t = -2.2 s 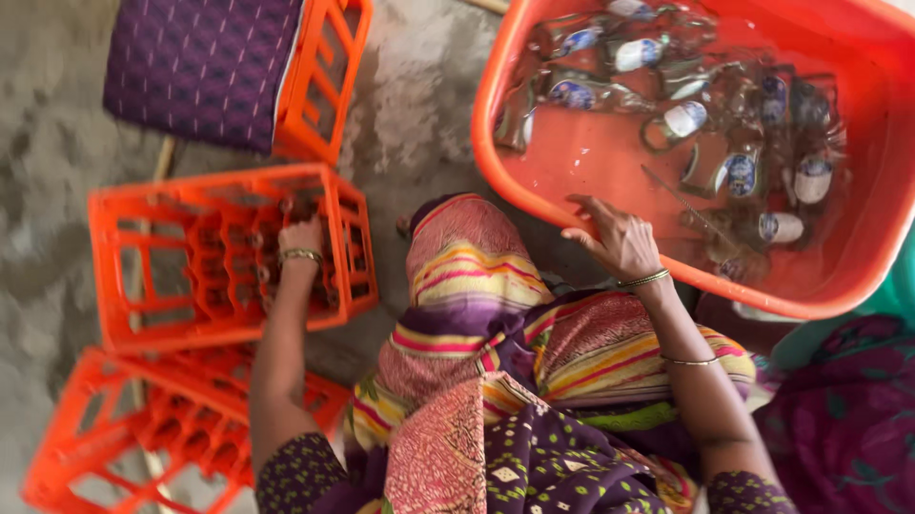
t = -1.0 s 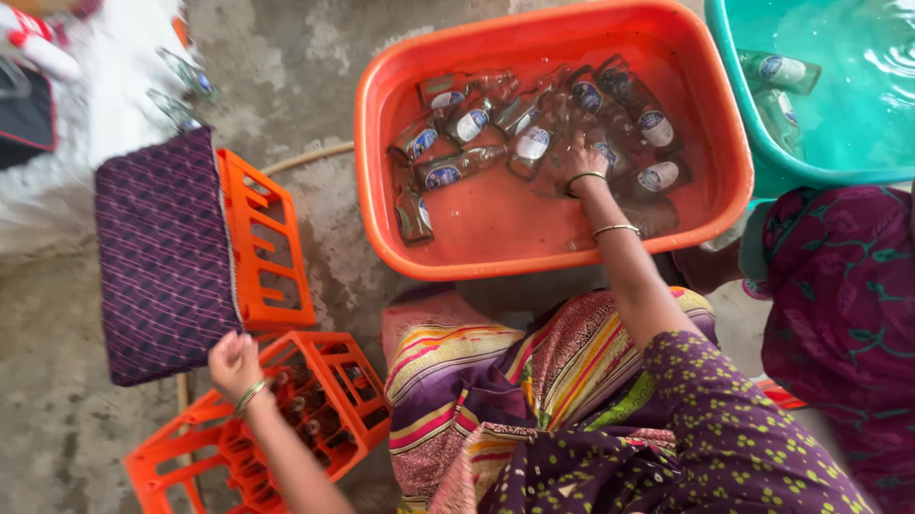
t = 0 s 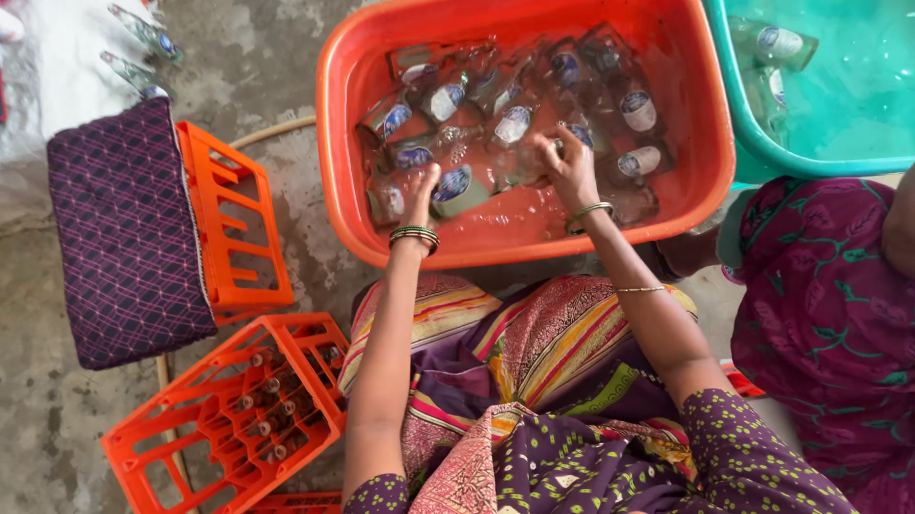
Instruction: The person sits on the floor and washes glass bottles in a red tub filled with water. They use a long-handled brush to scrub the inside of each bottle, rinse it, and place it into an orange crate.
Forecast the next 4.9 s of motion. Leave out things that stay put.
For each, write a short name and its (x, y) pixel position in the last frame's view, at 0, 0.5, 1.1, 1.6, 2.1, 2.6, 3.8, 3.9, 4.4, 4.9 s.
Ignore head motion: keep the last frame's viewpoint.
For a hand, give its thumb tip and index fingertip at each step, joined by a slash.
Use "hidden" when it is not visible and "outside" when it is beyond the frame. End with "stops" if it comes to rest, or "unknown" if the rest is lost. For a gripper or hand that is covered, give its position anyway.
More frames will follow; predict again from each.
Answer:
clear glass bottle with blue and white label: (479, 181) (471, 182) (452, 170) (450, 171) stops
left hand: (433, 168)/(431, 170) (438, 165)/(435, 177) (423, 159)/(397, 147) stops
right hand: (534, 139)/(534, 141) (527, 155)/(536, 149) (508, 188)/(515, 154) (506, 193)/(513, 158) (506, 194)/(514, 159) (506, 194)/(513, 161) stops

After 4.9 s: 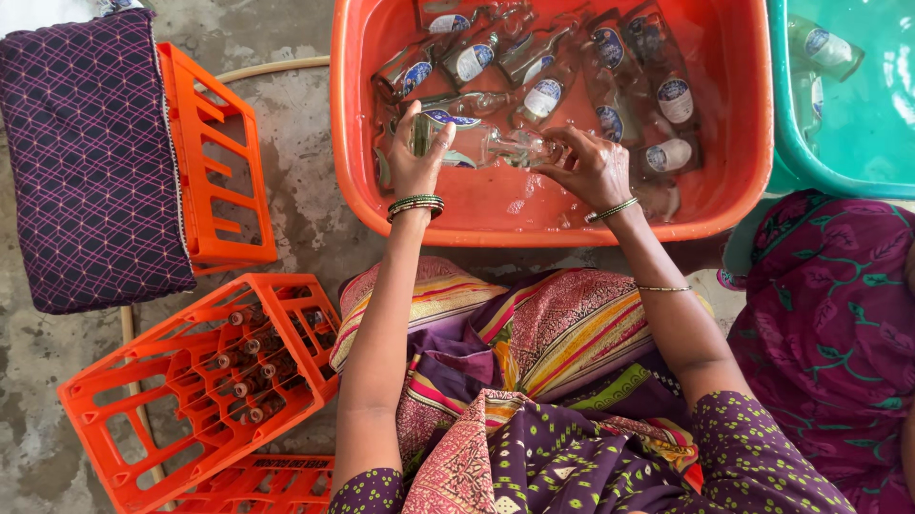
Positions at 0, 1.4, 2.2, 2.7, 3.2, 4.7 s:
clear glass bottle with blue and white label: (476, 143) (477, 144) (451, 138) (444, 138) (469, 154) (494, 135)
left hand: (451, 126)/(419, 100) (443, 121)/(423, 120) (389, 121)/(381, 128) (390, 121)/(381, 124) (441, 132)/(423, 125) (452, 127)/(436, 117)
right hand: (535, 172)/(548, 139) (536, 169)/(550, 129) (815, 456)/(789, 464) (751, 260)/(725, 259) (537, 181)/(540, 139) (556, 158)/(569, 135)

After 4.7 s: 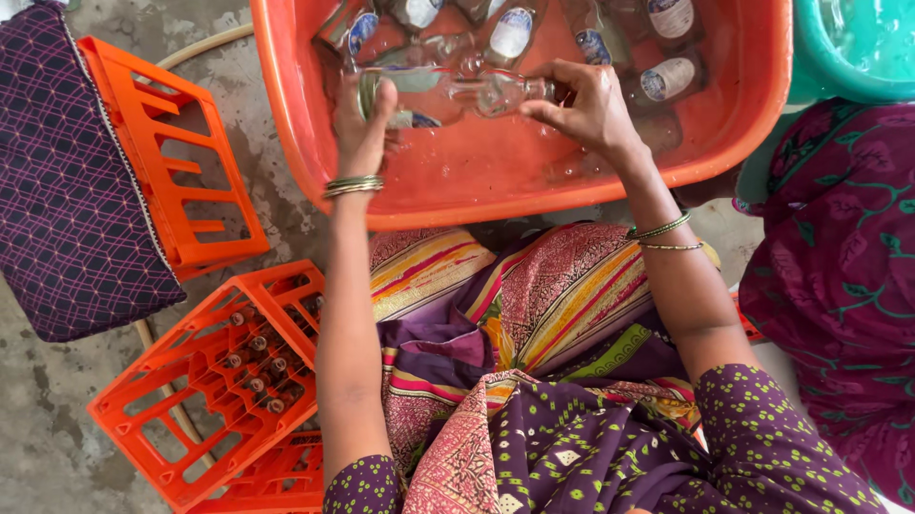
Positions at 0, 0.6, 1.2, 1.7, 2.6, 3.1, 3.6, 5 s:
clear glass bottle with blue and white label: (448, 96) (432, 97) (433, 95) (438, 79) (266, 131) (147, 382) (210, 330) hidden
clear glass bottle with blue and white label: (590, 41) (590, 41) (590, 41) (590, 41) (590, 41) (590, 41) (590, 41) (621, 22)
left hand: (396, 95)/(383, 83) (385, 75)/(361, 53) (393, 84)/(357, 50) (415, 110)/(357, 35) (256, 119)/(259, 122) (175, 395)/(159, 404) (205, 351)/(183, 338) (236, 287)/(214, 271)
right hand: (520, 111)/(533, 80) (505, 134)/(513, 93) (505, 133)/(512, 90) (513, 124)/(518, 95) (474, 161)/(453, 140) (424, 250)/(403, 208) (424, 232)/(422, 196) (598, 36)/outside

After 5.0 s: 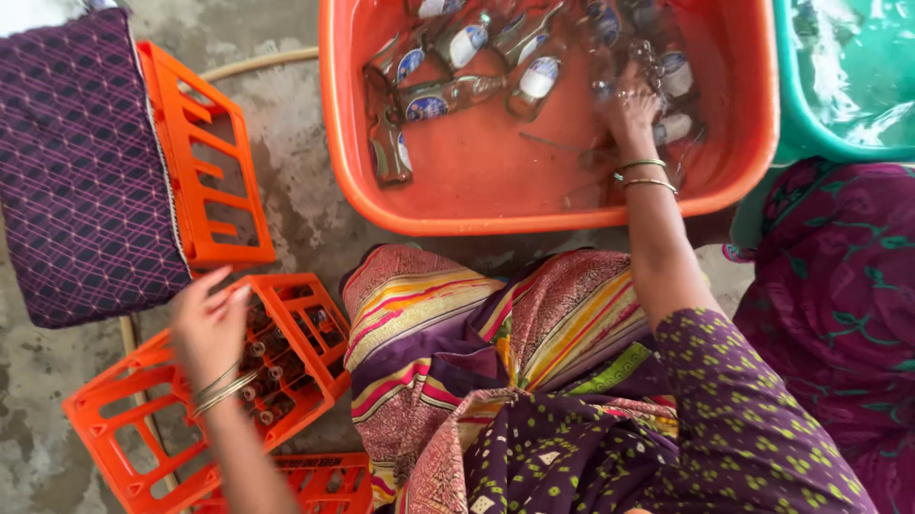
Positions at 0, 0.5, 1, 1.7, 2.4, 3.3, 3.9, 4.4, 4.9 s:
clear glass bottle with blue and white label: (629, 89) (585, 52) (476, 134) (484, 141) (475, 141) (476, 148) (475, 144) (474, 150) (464, 152)
left hand: (248, 292)/(227, 273) (510, 130)/(501, 107) (419, 130)/(413, 137) (436, 139)/(421, 134) (422, 130)/(419, 136) (431, 134)/(414, 132) (428, 137)/(416, 133) (427, 133)/(411, 136) (415, 132)/(407, 139)
right hand: (604, 99)/(633, 65) (569, 96)/(573, 67) (563, 103)/(549, 77) (566, 124)/(560, 99) (550, 138)/(547, 121) (543, 154)/(544, 119) (544, 153)/(548, 114) (539, 160)/(541, 122) (532, 171)/(530, 134)

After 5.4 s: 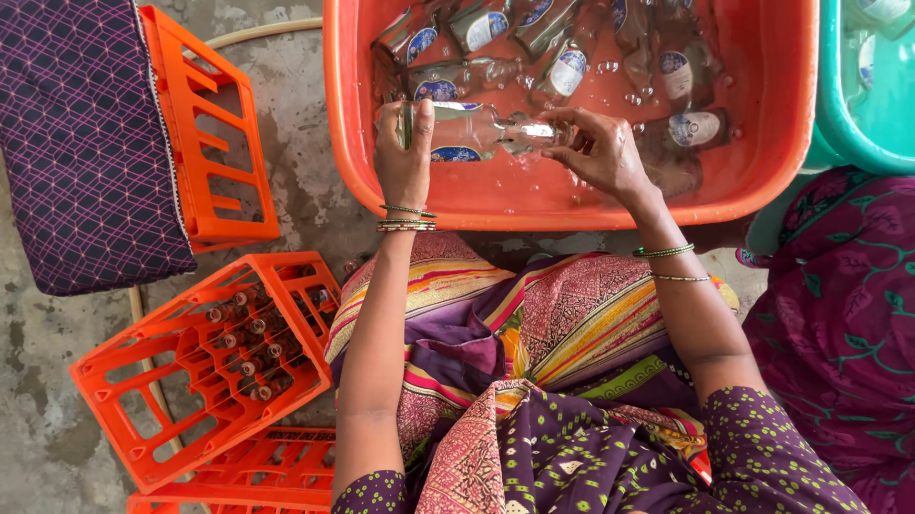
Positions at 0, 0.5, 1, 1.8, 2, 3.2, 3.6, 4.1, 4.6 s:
clear glass bottle with blue and white label: (472, 131) (472, 132) (475, 131) (478, 133) (478, 134) (501, 164) (500, 165) (498, 115) (487, 140)
left hand: (427, 105)/(417, 111) (427, 104)/(418, 114) (429, 104)/(416, 110) (431, 109)/(418, 110) (430, 110)/(418, 114) (475, 193)/(476, 148) (478, 189)/(466, 151) (446, 109)/(439, 101) (440, 113)/(433, 109)
right hand: (546, 155)/(546, 114) (545, 157)/(547, 116) (544, 152)/(547, 115) (546, 156)/(548, 118) (544, 157)/(546, 119) (561, 165)/(560, 142) (552, 176)/(554, 149) (563, 144)/(574, 96) (549, 163)/(562, 146)

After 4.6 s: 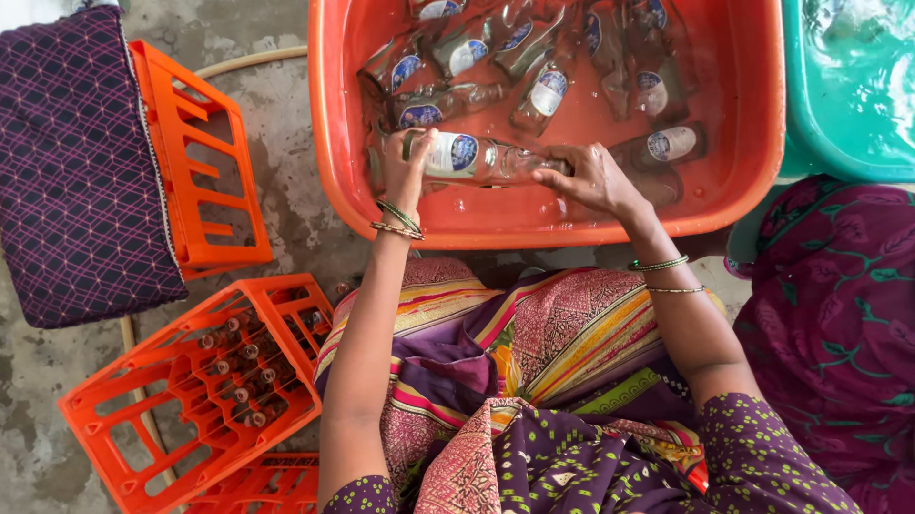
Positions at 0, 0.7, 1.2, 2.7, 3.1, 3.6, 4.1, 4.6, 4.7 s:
clear glass bottle with blue and white label: (475, 158) (469, 179) (471, 171) (507, 70) (532, 66) (83, 345) (214, 368) (230, 362) (233, 365)
left hand: (430, 134)/(423, 130) (442, 136)/(422, 157) (451, 137)/(418, 148) (516, 135)/(496, 97) (545, 153)/(490, 98) (155, 347)/(110, 351) (212, 387)/(194, 381) (231, 362)/(227, 360) (240, 357)/(240, 359)
right hand: (534, 179)/(547, 163) (527, 229)/(532, 203) (524, 212)/(537, 185) (509, 182)/(512, 171) (525, 171)/(529, 132) (489, 234)/(472, 195) (465, 249)/(463, 220) (483, 245)/(484, 217) (502, 225)/(495, 200)

